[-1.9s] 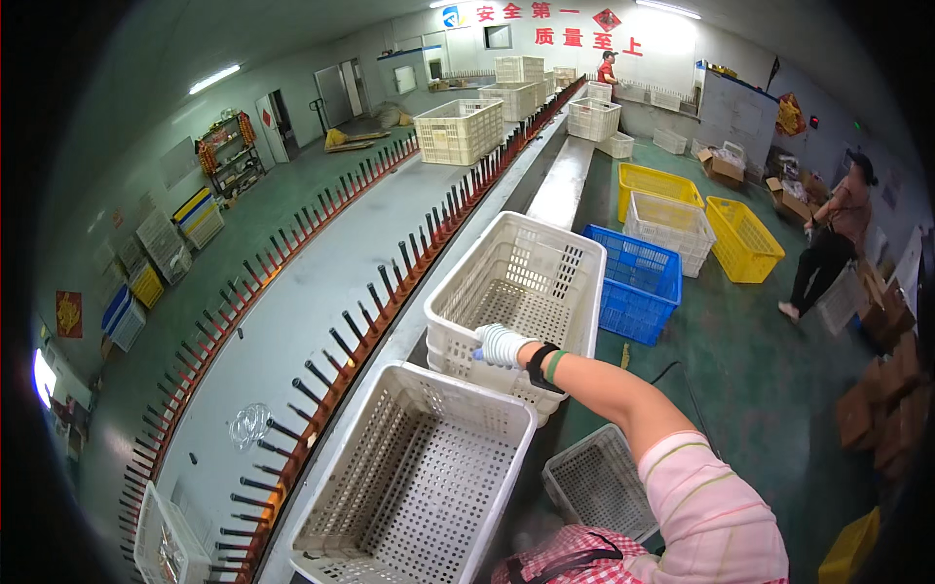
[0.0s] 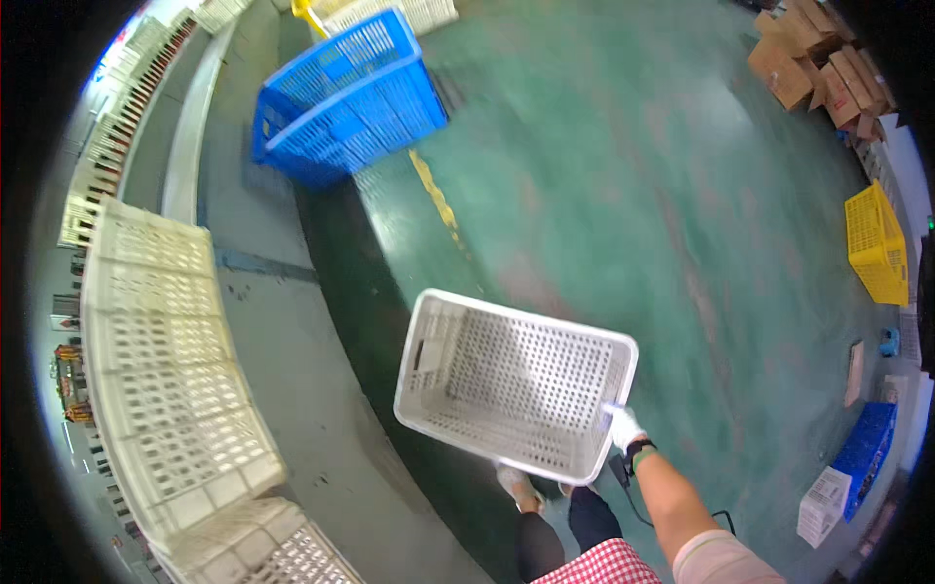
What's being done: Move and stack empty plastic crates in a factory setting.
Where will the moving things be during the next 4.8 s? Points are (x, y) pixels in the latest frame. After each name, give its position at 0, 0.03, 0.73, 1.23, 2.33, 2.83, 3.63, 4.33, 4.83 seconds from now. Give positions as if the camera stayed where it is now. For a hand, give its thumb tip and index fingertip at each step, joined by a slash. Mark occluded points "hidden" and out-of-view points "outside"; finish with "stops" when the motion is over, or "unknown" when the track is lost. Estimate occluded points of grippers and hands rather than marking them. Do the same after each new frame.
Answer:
white perforated plastic crate: (514, 384) (498, 390) (599, 229) (522, 6) (172, 107) (166, 109) (179, 119) hidden hidden
left hand: outside outside (360, 492)/(354, 485) (237, 266)/(252, 260) (90, 168)/(98, 170) (103, 148)/(111, 151) unknown
right hand: (603, 407)/(602, 408) (596, 407)/(594, 407) (657, 218)/(636, 221) outside (133, 80)/(136, 97) (118, 122)/(116, 137) (183, 94)/(204, 84) unknown

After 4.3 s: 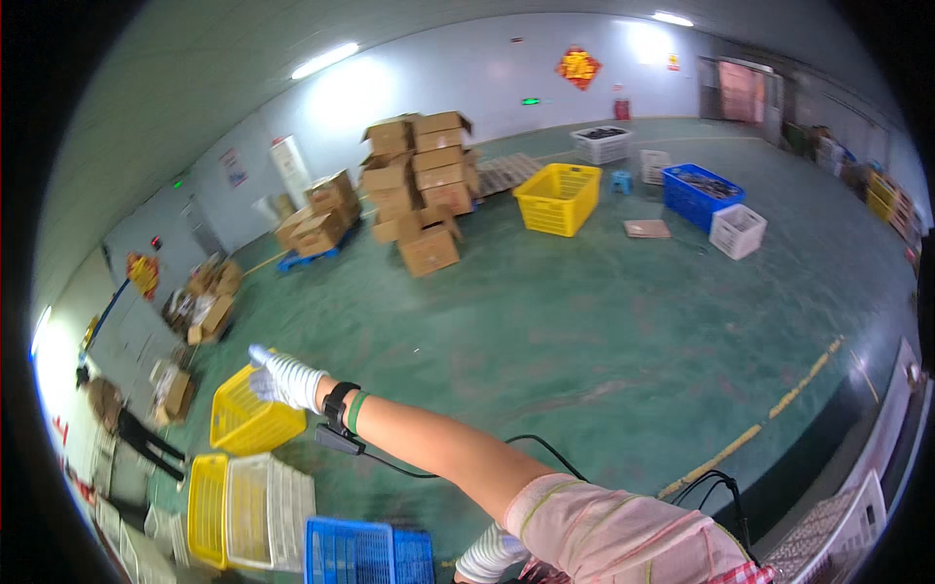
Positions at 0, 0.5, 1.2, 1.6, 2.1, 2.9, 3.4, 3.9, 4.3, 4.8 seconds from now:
blue plastic crate: (365, 553) (365, 553) (365, 553) (365, 553) (365, 553) (365, 553) (365, 553) (365, 553) (365, 553) outside
left hand: (525, 515)/(534, 491) (597, 334)/(612, 328) (621, 271)/(632, 284) (594, 263)/(599, 274) (476, 338)/(479, 344) (480, 446)/(482, 447) (462, 472)/(463, 475) (438, 509)/(442, 508) (462, 581)/(468, 576) outside
right hand: (252, 349)/(247, 367) (505, 183)/(479, 188) (672, 237)/(665, 243) (646, 419)/(649, 426) (614, 289)/(615, 296) (444, 362)/(448, 366) (385, 399)/(391, 402) (336, 463)/(342, 464) (352, 507)/(361, 504) (363, 536)/(366, 528)

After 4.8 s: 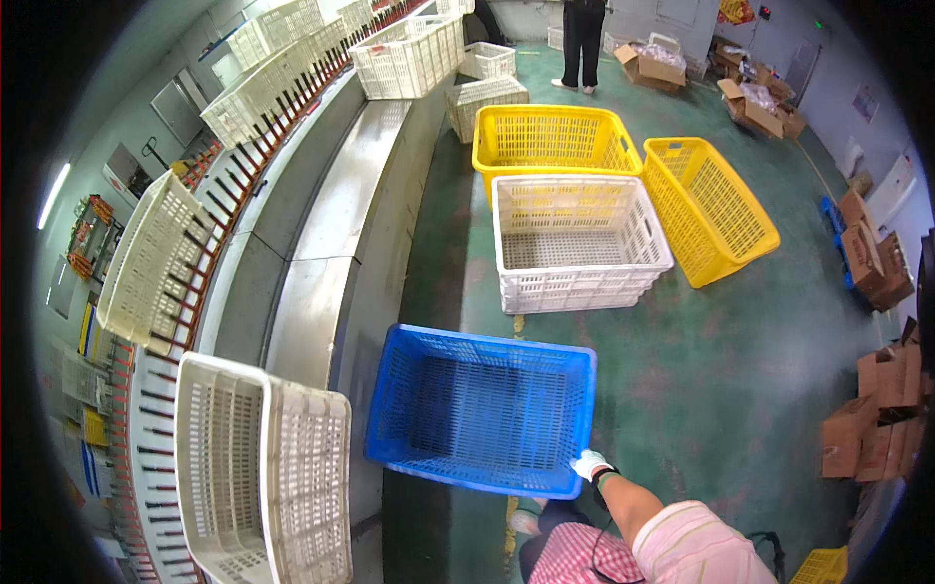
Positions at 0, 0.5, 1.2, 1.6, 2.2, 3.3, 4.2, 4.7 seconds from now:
blue plastic crate: (482, 410) (497, 410) (602, 390) (613, 379) stops
left hand: outside outside outside outside (455, 406)/(464, 400) (433, 177)/(435, 186) (477, 144)/(469, 148) (476, 149)/(472, 147)
right hand: (571, 462)/(583, 458) (600, 423)/(611, 424) (652, 412)/(657, 410) (515, 473)/(524, 462) (566, 417)/(574, 423) (564, 284)/(559, 292) (549, 172)/(557, 179) (553, 171)/(557, 174)

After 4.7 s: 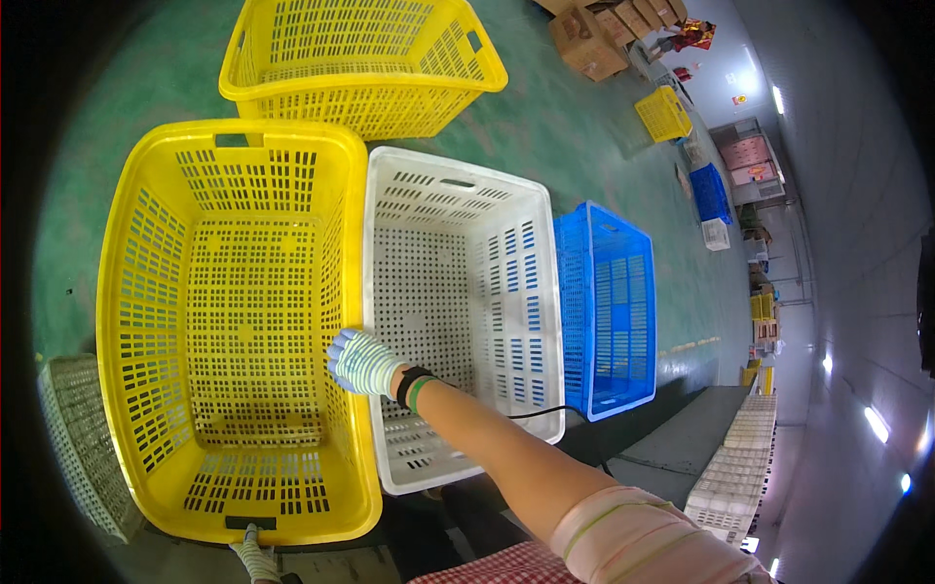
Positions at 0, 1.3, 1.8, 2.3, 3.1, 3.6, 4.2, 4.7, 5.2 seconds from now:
large yellow plastic crate: (241, 333) (218, 373) (217, 354) stops
left hand: (250, 527)/(232, 528) outside outside outside outside outside outside outside outside
right hand: (340, 377)/(345, 367) (344, 497)/(338, 480) (370, 520)/(354, 496) (410, 528)/(396, 515) (427, 544)/(413, 524) unknown

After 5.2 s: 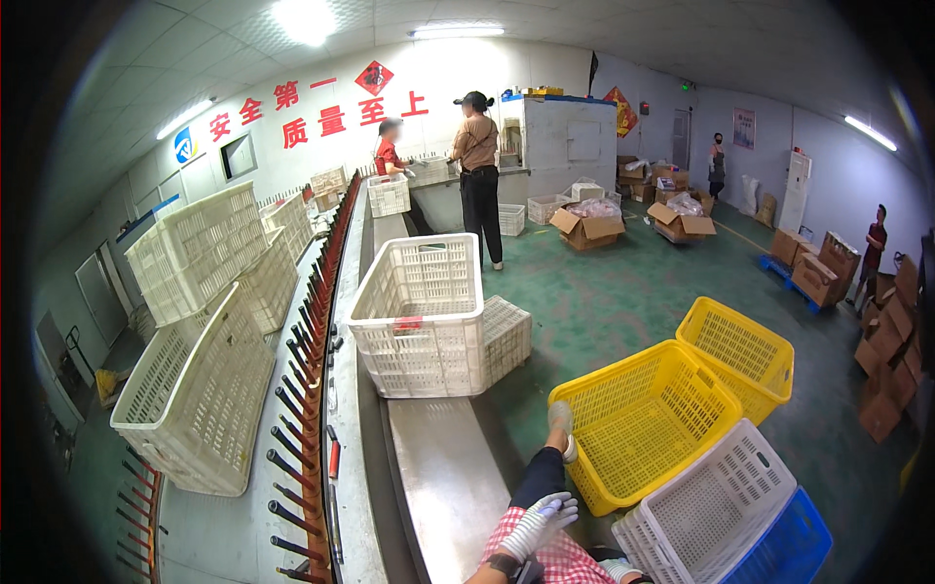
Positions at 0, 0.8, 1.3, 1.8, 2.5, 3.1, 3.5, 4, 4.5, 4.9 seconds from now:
large yellow plastic crate: (644, 423) (644, 423) (644, 423) (645, 419) (636, 422) (653, 449) (651, 421) (666, 348) (666, 348) (642, 405)
white perforated plastic crate: (504, 337) (504, 337) (504, 337) (504, 337) (489, 328) (517, 321) (528, 337) (589, 284) (712, 371) (719, 435)
left hand: (556, 502)/(568, 498) (555, 492)/(564, 488) (511, 477)/(510, 477) (543, 449)/(544, 451) (499, 360)/(487, 352) (504, 337)/(492, 322) (517, 344)/(517, 343) (573, 288)/(566, 284) (681, 382)/(679, 381) (596, 391)/(592, 382)
right hand: (592, 571)/(597, 568) (592, 566)/(592, 565) (584, 557)/(598, 547) (624, 508)/(628, 516) (604, 401)/(616, 418) (610, 437)/(622, 445) (598, 401)/(602, 414) (588, 310)/(592, 331) (695, 384)/(698, 387) (716, 465)/(714, 465)

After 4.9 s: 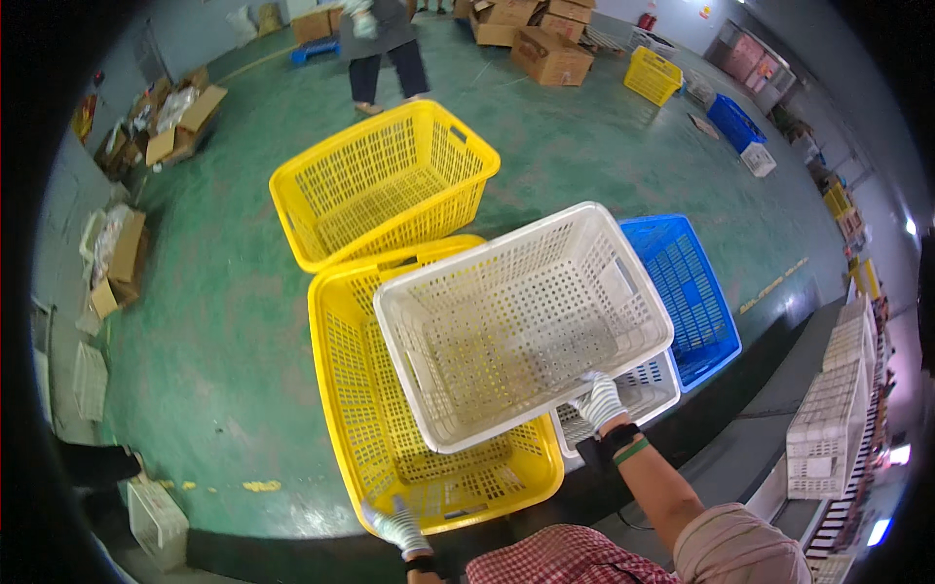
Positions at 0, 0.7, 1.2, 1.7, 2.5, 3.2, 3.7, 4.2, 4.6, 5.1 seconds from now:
blue plastic crate: (687, 296) (687, 296) (687, 296) (687, 296) (672, 298) (695, 310) hidden hidden hidden (773, 446)
large yellow plastic crate: (416, 409) (435, 390) (432, 399) (460, 463) stops
white perforated plastic crate: (523, 324) (499, 324) (514, 316) (534, 314) (498, 388) stops
left hand: (400, 498)/(381, 497) (375, 494)/(365, 489) (365, 510)/(352, 506) (442, 435)/(414, 420) (580, 463)/(563, 467) (602, 509)/(594, 509) (628, 543)/(610, 542) (629, 583)/outside (639, 568)/(631, 565) (655, 559)/(648, 555)
right hand: (587, 375)/(579, 372) (608, 349)/(595, 349) (609, 351)/(601, 349) (621, 345)/(607, 346) (679, 384)/(676, 392) (700, 389)/(699, 382) (694, 379)/(696, 371) (652, 475)/(635, 475) outside (653, 467)/(643, 447)

